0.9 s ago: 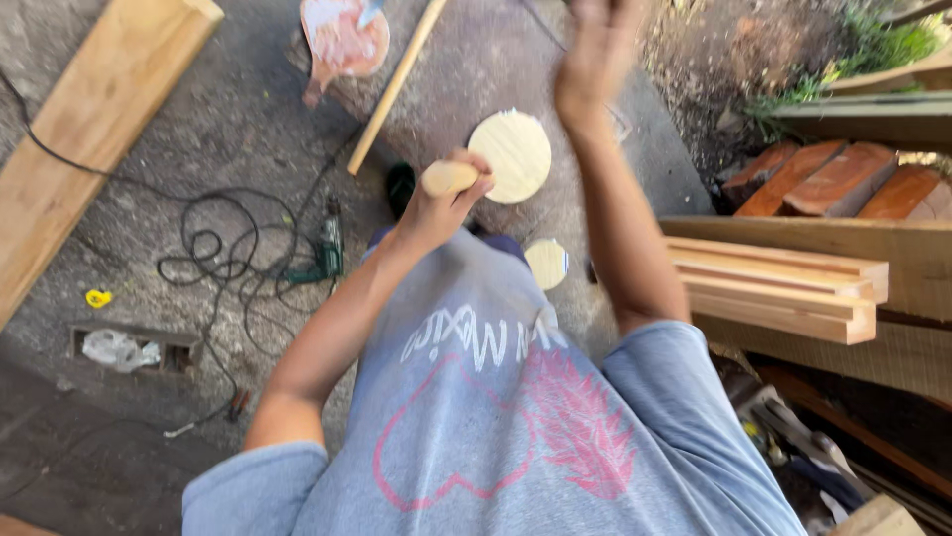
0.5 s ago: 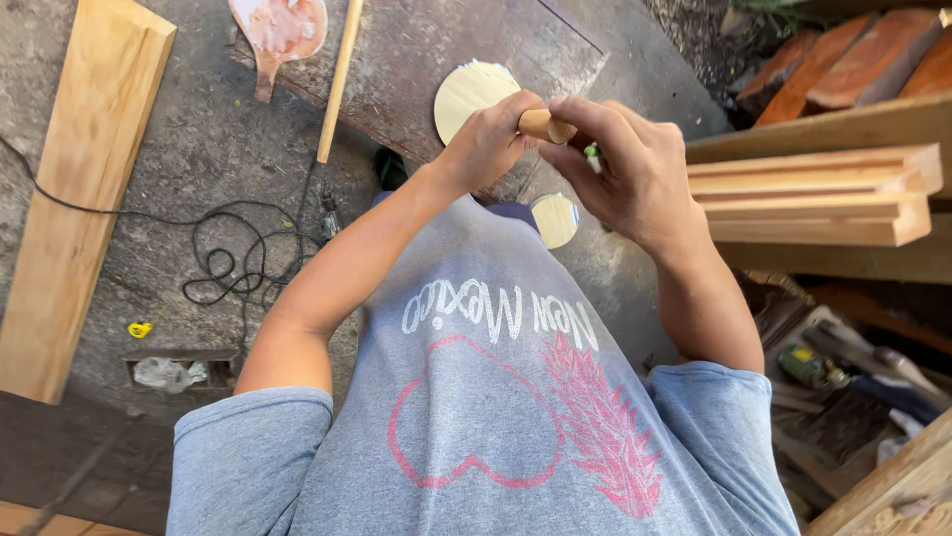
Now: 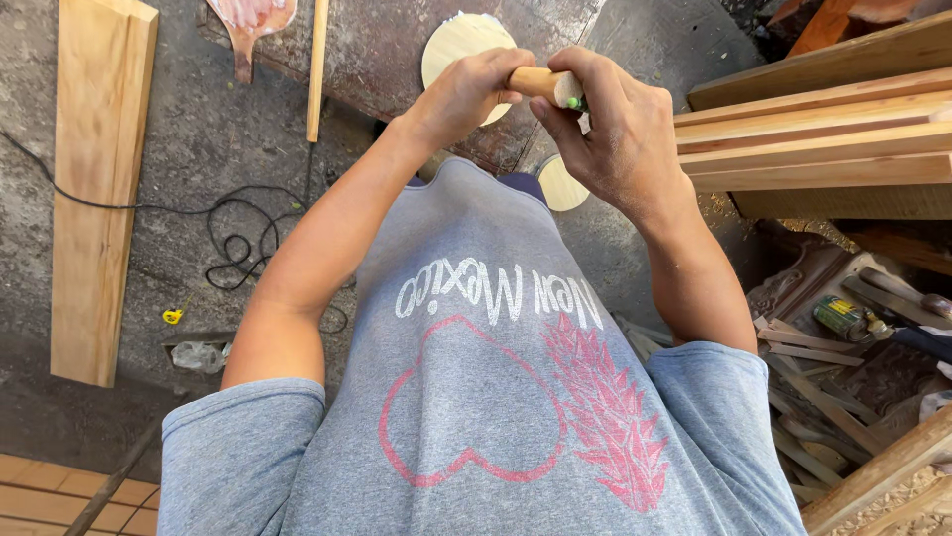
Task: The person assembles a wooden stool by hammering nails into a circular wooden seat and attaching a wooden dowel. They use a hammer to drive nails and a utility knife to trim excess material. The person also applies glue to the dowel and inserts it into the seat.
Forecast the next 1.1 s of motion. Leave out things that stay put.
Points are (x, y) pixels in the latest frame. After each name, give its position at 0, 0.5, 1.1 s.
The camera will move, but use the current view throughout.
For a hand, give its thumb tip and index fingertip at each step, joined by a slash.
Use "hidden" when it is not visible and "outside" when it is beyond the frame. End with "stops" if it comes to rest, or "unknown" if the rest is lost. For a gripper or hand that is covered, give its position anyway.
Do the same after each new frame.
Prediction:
green pen: (577, 106) (560, 97) (552, 94)
right hand: (536, 101)/(558, 68) (523, 99)/(545, 65) (516, 95)/(536, 62)

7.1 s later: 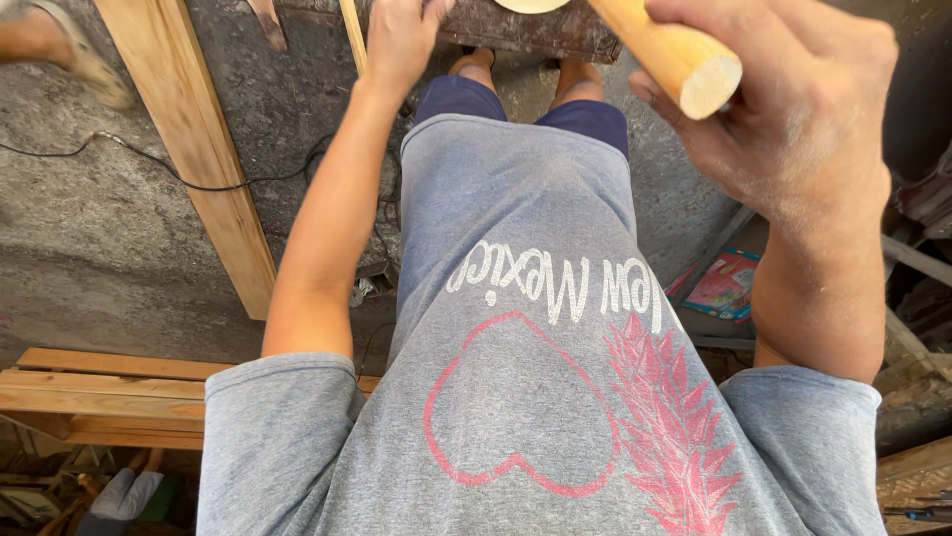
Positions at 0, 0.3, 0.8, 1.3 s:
wooden dowel: (652, 36) outside outside outside
green pen: hidden hidden (855, 12) outside
left hand: (443, 4)/outside (507, 10)/(511, 0) outside/(554, 6) outside/(542, 1)
right hand: (658, 96)/(682, 39) (627, 92)/(657, 6) (628, 110)/(652, 12) (664, 85)/outside

